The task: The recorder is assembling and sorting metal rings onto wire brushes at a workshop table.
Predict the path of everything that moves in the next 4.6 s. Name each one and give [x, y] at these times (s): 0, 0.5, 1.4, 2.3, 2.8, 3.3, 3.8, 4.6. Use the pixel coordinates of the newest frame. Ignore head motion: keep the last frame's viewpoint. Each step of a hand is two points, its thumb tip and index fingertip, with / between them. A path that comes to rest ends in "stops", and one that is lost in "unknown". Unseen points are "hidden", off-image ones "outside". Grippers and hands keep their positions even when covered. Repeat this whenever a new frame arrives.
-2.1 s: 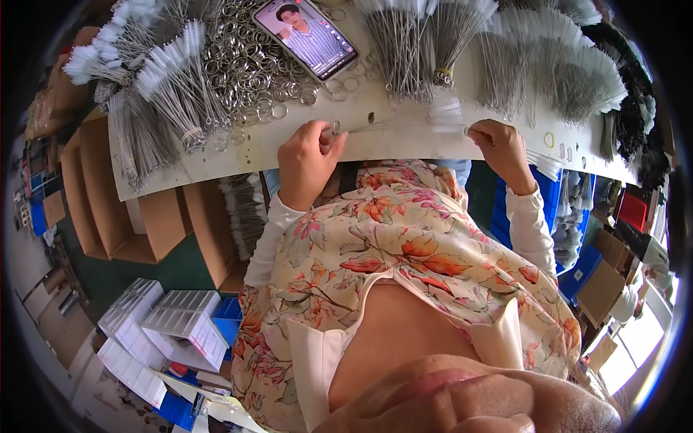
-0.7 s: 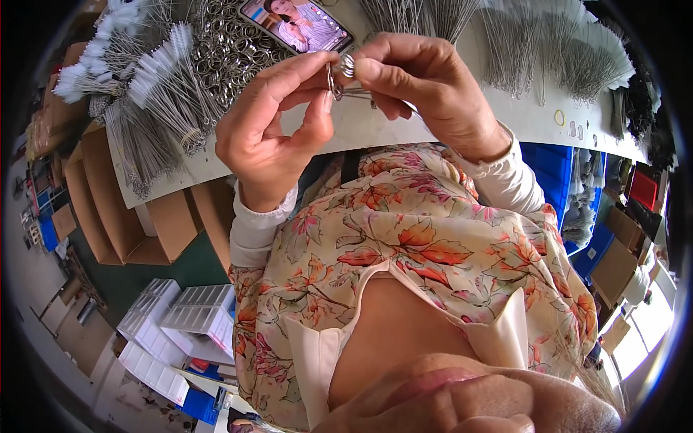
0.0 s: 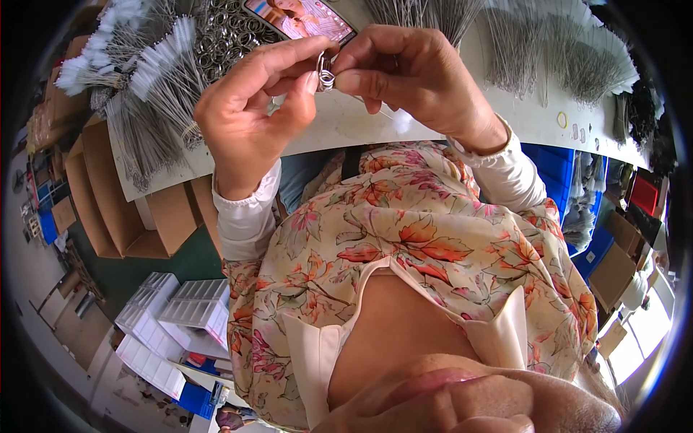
bunch of white-bristled wire brushes: [366, 100] [362, 108] [334, 96] [275, 232] [269, 248] hidden hidden hidden
metal split ring: [323, 67] [311, 82] [288, 48] hidden hidden hidden hidden hidden
left hand: [310, 76]/[314, 40] [294, 74]/[310, 70] [256, 46]/[272, 26] [204, 210]/[194, 198] [253, 249]/[250, 246] [184, 266]/[177, 264] [118, 29]/[124, 28] unknown
right hand: [344, 84]/[338, 82] [342, 90]/[339, 90] [325, 61]/[314, 55] [196, 151]/[219, 164] [287, 102]/[286, 112] [306, 54]/[299, 65] outside unknown

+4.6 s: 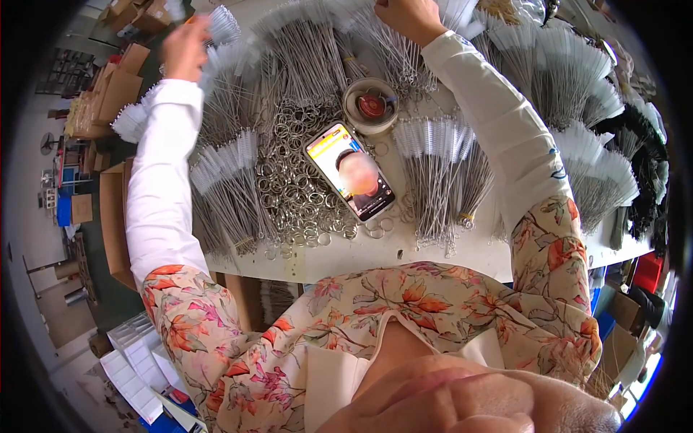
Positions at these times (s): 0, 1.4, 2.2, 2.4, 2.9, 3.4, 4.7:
bunch of white-bristled wire brushes: hidden hidden hidden hidden hidden [432, 299] [508, 282]
left hand: [203, 20]/[204, 28] [277, 58]/[271, 64] [234, 21]/[230, 24] [181, 67]/[191, 66] [340, 194]/[354, 171] [442, 271]/[453, 267] [383, 232]/[379, 229]
right hand: [382, 5]/[387, 3] [551, 20]/[545, 15] [489, 42]/[491, 45] outside [469, 131]/[409, 148] [469, 226]/[447, 230] [460, 266]/[461, 263]

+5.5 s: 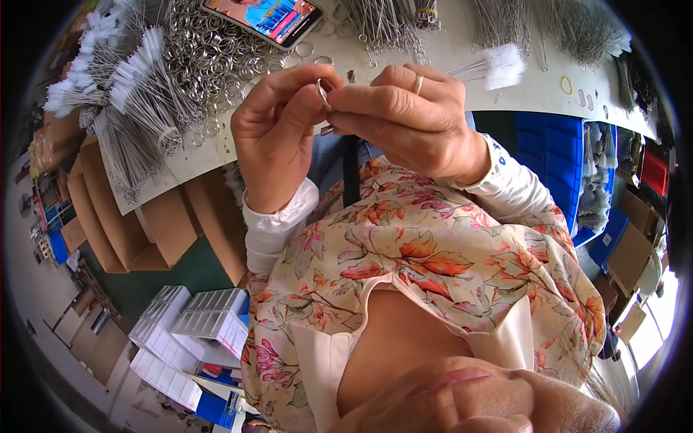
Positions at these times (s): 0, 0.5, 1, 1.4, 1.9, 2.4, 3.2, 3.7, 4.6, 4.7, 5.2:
bunch of white-bristled wire brushes: [460, 74] [426, 56] [318, 85] [312, 99] [406, 87] [404, 89] [407, 83] [407, 83] [407, 83] [407, 83] hidden
metal split ring: [324, 94] [309, 105] [308, 83] [291, 86] [317, 101] [321, 105] [317, 102] [314, 99] [314, 99] [314, 99] hidden
left hand: [303, 97]/[312, 68] [305, 112]/[297, 79] [303, 98]/[291, 66] [288, 99]/[284, 66] [148, 72]/[148, 70] [105, 74]/[110, 71] [128, 132]/[130, 136] [84, 157]/[84, 152] [122, 142]/[135, 124] [126, 139]/[141, 120] [371, 47]/[365, 15]
right hand: [364, 124]/[347, 109] [344, 130]/[330, 123] [322, 74]/[312, 88] [324, 104]/[321, 108] [336, 104]/[324, 97] [337, 102]/[327, 98] outside outside [582, 12]/[584, 15] [588, 12]/[589, 13] [370, 41]/[345, 27]

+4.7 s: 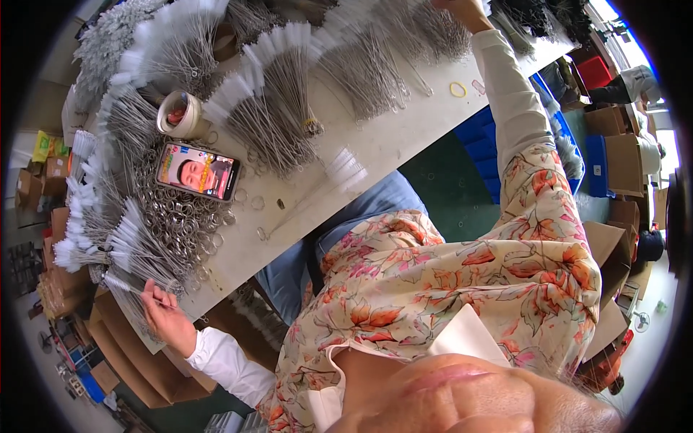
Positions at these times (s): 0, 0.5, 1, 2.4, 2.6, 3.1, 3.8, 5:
bunch of white-bristled wire brushes: [316, 193] hidden hidden [319, 194] [331, 201] [276, 259] [283, 267] [241, 302]
metal split ring: [262, 233] hidden hidden [249, 239] [254, 246] [264, 252] [256, 254] [226, 289]
small bunch of white-bristled wire brushes: hidden [237, 166] [308, 199] [335, 188] [341, 192] [290, 261] [293, 256] [236, 283]
left hand: [140, 297]/[145, 281] [265, 194]/[249, 175] [300, 210]/[275, 197] [251, 238]/[250, 236] [247, 247]/[245, 239] [268, 257]/[258, 239] [250, 256]/[239, 236] [215, 287]/[219, 276]
right hand: [434, 1]/outside [251, 204]/[237, 198] [288, 139]/[271, 155] [291, 234]/[286, 238] [289, 242]/[287, 245] [291, 259]/[292, 263] [275, 253]/[272, 250] [246, 281]/[241, 276]

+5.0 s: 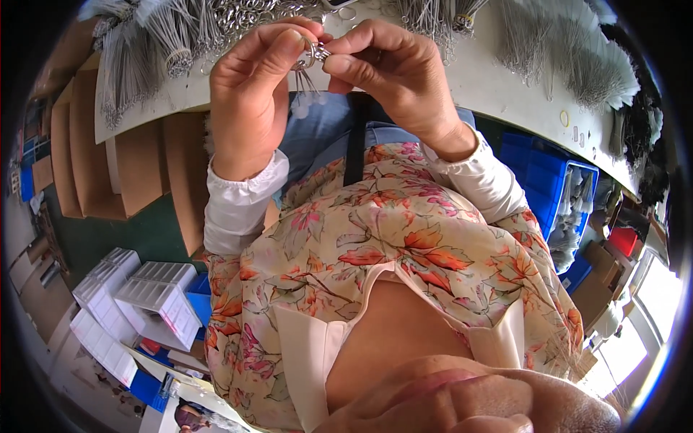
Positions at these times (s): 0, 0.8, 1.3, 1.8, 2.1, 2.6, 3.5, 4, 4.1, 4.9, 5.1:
bunch of white-bristled wire brushes: [305, 84] [238, 160] [222, 198] hidden hidden hidden hidden hidden hidden hidden hidden
metal split ring: [304, 53] [263, 110] [187, 228] hidden hidden hidden hidden hidden hidden hidden hidden
small bunch of white-bristled wire brushes: [317, 60] [238, 160] [222, 198] hidden hidden hidden hidden hidden hidden hidden hidden
left hand: [289, 41]/[307, 34] [259, 139]/[249, 127] [191, 213]/[192, 204] [226, 245]/[231, 239] [213, 228]/[212, 221] unknown
right hand: [333, 68]/[326, 60] [259, 94]/[267, 107] [265, 117]/[270, 129] [274, 125]/[278, 137] [276, 113]/[279, 125] outside unknown

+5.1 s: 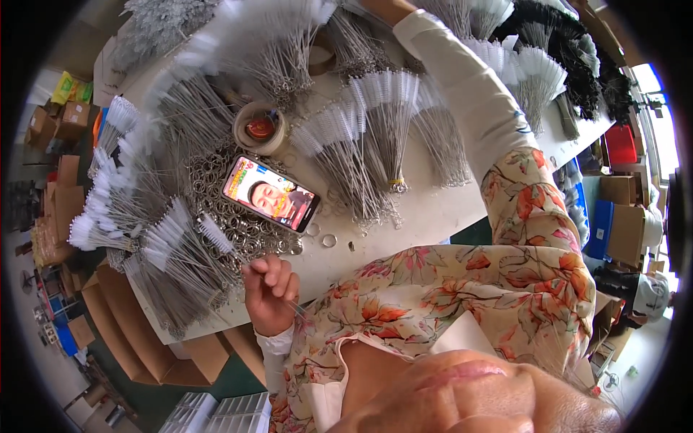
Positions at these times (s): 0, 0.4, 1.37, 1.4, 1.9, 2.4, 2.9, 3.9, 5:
bunch of thick white wire brushes: [244, 263] [239, 293] [214, 324] [214, 325] [251, 334] [393, 245] [376, 268] [323, 272] [312, 275]
metal split ring: [328, 240] [328, 240] [328, 240] [328, 240] [328, 240] [328, 240] [328, 240] [316, 257] [307, 278]
left hand: [241, 269]/[257, 268] [243, 284]/[262, 277] [217, 315]/[223, 304] [219, 315]/[225, 305] [254, 326]/[244, 314] [369, 253]/[367, 245] [378, 274]/[372, 261] [310, 258]/[310, 248] [308, 287]/[296, 274]
right hand: outside outside [297, 223]/[278, 213] [297, 221]/[278, 211] [281, 253]/[270, 248] [378, 190]/[362, 194] [384, 264]/[383, 262] [329, 274]/[326, 271] [321, 276]/[317, 277]

